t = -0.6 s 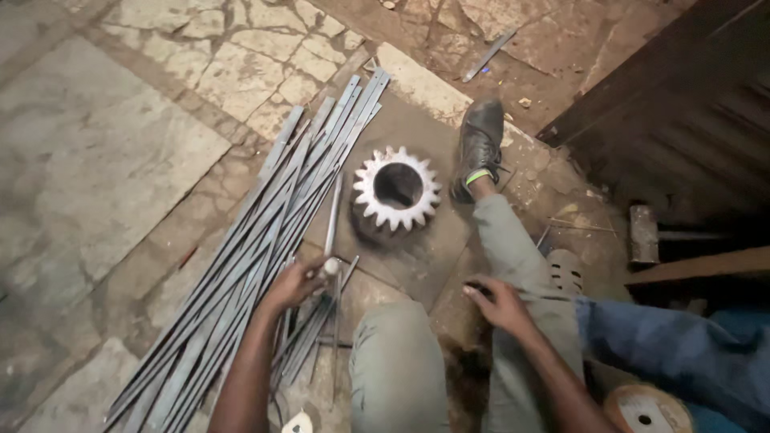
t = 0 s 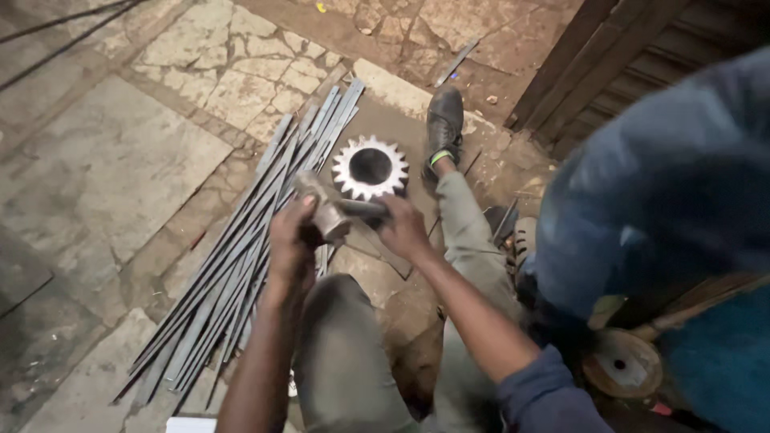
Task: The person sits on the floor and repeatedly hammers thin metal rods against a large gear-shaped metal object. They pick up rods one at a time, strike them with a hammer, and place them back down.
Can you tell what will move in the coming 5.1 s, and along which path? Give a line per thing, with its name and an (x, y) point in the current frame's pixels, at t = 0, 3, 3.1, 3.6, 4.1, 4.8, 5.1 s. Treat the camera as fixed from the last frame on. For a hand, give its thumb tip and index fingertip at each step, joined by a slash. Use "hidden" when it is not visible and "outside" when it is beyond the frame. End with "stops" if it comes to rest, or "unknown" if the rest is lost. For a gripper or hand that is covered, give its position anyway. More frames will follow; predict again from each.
steel-handled hammer: (340, 208) (417, 276) (417, 276) (439, 291) (428, 268) (450, 250) (441, 247)
thin metal rod: hidden hidden hidden hidden hidden (287, 196) (315, 174)
left hand: (310, 197)/(328, 196) (370, 242)/(362, 198) (373, 236)/(367, 195) (390, 205)/(390, 205) (379, 207)/(386, 194) (256, 290)/(250, 294) (302, 250)/(296, 254)
right hand: (375, 224)/(375, 197) outside (464, 353)/(417, 361) (436, 316)/(443, 312) (441, 311)/(441, 302) (498, 270)/(483, 256) (494, 268)/(477, 253)

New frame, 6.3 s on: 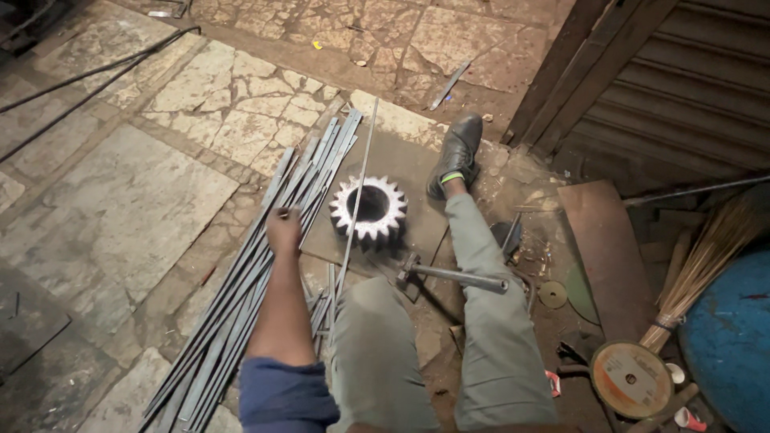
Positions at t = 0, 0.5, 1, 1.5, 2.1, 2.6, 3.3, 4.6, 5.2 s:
steel-handled hammer: (448, 275) (448, 275) (441, 276) (449, 291) (430, 313) (419, 287) (412, 212) (416, 249) (420, 247)
thin metal rod: (359, 198) (358, 184) (350, 212) (400, 178) (391, 170) (372, 221) (386, 215) (384, 208) (404, 183)
left hand: (296, 208)/(285, 210) (340, 257)/(328, 251) (334, 290)/(340, 300) (409, 227)/(432, 215) (403, 197)/(423, 212) (372, 294)/(380, 299) (369, 296)/(367, 299) (383, 259)/(401, 266) (412, 211)/(430, 220)
right hand: outside/(344, 432) (374, 402)/(371, 391) (479, 295)/(486, 279) (460, 302)/(464, 291) (449, 320)/(441, 317) (429, 306)/(425, 314) (424, 236)/(429, 227) (423, 290)/(427, 285) (438, 299)/(441, 290)

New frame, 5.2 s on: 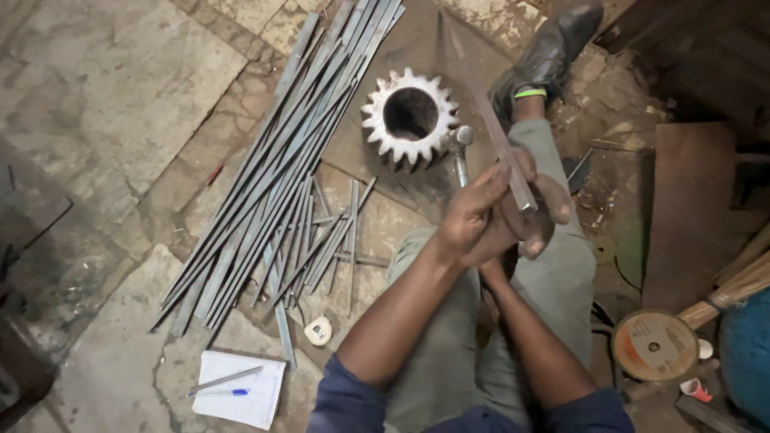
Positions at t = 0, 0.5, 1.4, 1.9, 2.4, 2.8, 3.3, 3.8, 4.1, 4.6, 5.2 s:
steel-handled hammer: (462, 168) (467, 182) (459, 137) (461, 170) (450, 165) (450, 170) (468, 172) (503, 130) (474, 120) (459, 151) (458, 165)
thin metal rod: (484, 108) (436, 124) (422, 133) (426, 129) (464, 99) (465, 101) (416, 134) (436, 122) (429, 134) (409, 151) (459, 133)
left hand: (498, 168)/(523, 188) (426, 178)/(444, 186) (379, 265)/(386, 274) (427, 176)/(442, 177) (478, 157)/(509, 170) (474, 142)/(516, 159) (402, 225)/(409, 236) (401, 215)/(405, 229) (389, 235)/(392, 249) (369, 286)/(374, 300) (466, 187)/(495, 189)
right hand: (470, 230)/(474, 219) (473, 231)/(471, 219) (480, 184)/(483, 181) (480, 216)/(482, 213) (490, 198)/(501, 200) (500, 191)/(500, 202) (487, 216)/(485, 232) (504, 186)/(499, 199) (490, 179)/(488, 194) (478, 202)/(479, 211) (489, 196)/(497, 193)

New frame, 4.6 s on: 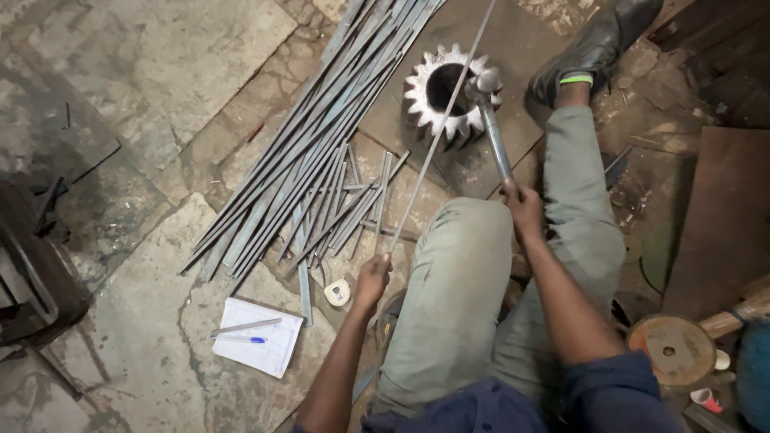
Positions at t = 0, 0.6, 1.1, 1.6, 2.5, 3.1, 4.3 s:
steel-handled hammer: (492, 130) (491, 143) (488, 144) (489, 148) (519, 105) (498, 149) (504, 142)
thin metal rod: (443, 123) (517, 94) (535, 81) (545, 85) (464, 106) (478, 124) (458, 120)
left hand: (386, 254)/(390, 268) (515, 151)/(545, 156) (538, 122)/(567, 137) (548, 109)/(577, 133) (424, 216)/(426, 225) (456, 178)/(472, 195) (451, 151)/(450, 168)
right hand: (505, 183)/(504, 193) (518, 178)/(526, 176) (530, 178)/(540, 179) (522, 181)/(531, 189) (516, 160)/(509, 177) (510, 197)/(509, 202) (515, 193)/(508, 204)

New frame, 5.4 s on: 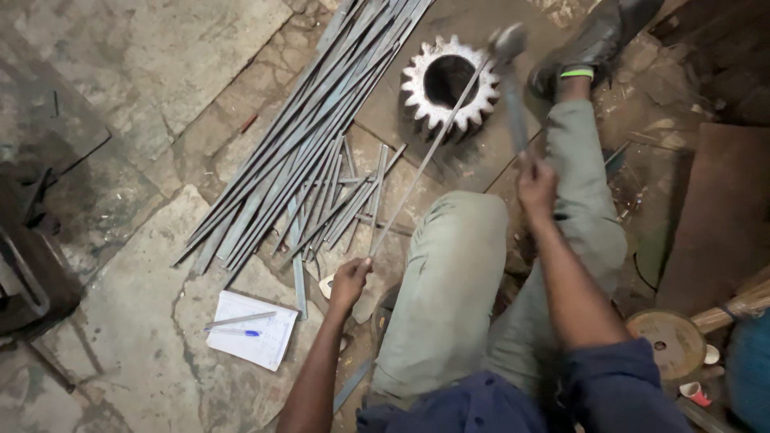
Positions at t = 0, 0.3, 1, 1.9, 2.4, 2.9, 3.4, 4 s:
steel-handled hammer: (514, 102) (503, 134) (492, 128) (500, 143) (501, 127) (497, 131) (514, 137) (474, 78)
thin metal rod: (433, 147) (429, 151) (443, 68) (513, 74) (535, 65) (531, 66) (450, 88) (418, 110)
left hand: (369, 259)/(370, 272) (368, 255)/(370, 267) (389, 160)/(400, 173) (502, 139)/(533, 135) (537, 122)/(565, 138) (536, 100)/(562, 136) (416, 177)/(417, 191) (357, 221)/(360, 237)
right hand: (521, 155)/(519, 165) (513, 179)/(515, 184) (506, 177)/(510, 183) (511, 190)/(511, 200) (502, 197)/(510, 174) (514, 182)/(522, 167) (524, 188)/(517, 210) (499, 128)/(499, 141)

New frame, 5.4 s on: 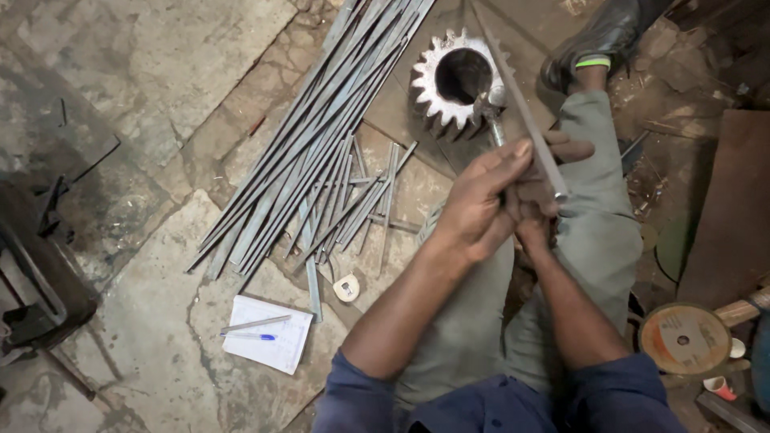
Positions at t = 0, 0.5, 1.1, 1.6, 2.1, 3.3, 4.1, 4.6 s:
steel-handled hammer: (497, 132) (498, 132) (520, 135) (481, 78) (486, 120) (524, 131) (503, 135) (497, 130)
thin metal rod: (514, 90) (514, 92) (438, 108) (401, 128) (324, 88) outside stops
left hand: (520, 142)/(558, 144) (520, 125)/(546, 142) (418, 181)/(417, 195) (366, 204)/(362, 209) (318, 199)/(317, 207) (257, 153)/(254, 157) (282, 176)/(267, 170) (304, 187)/(298, 192)
right hand: (511, 203)/(516, 179) (518, 192)/(530, 172) (530, 191)/(530, 204) (497, 135)/(501, 145) (498, 178)/(507, 178) (531, 193)/(514, 208) (515, 178)/(501, 201) (510, 176)/(491, 198)

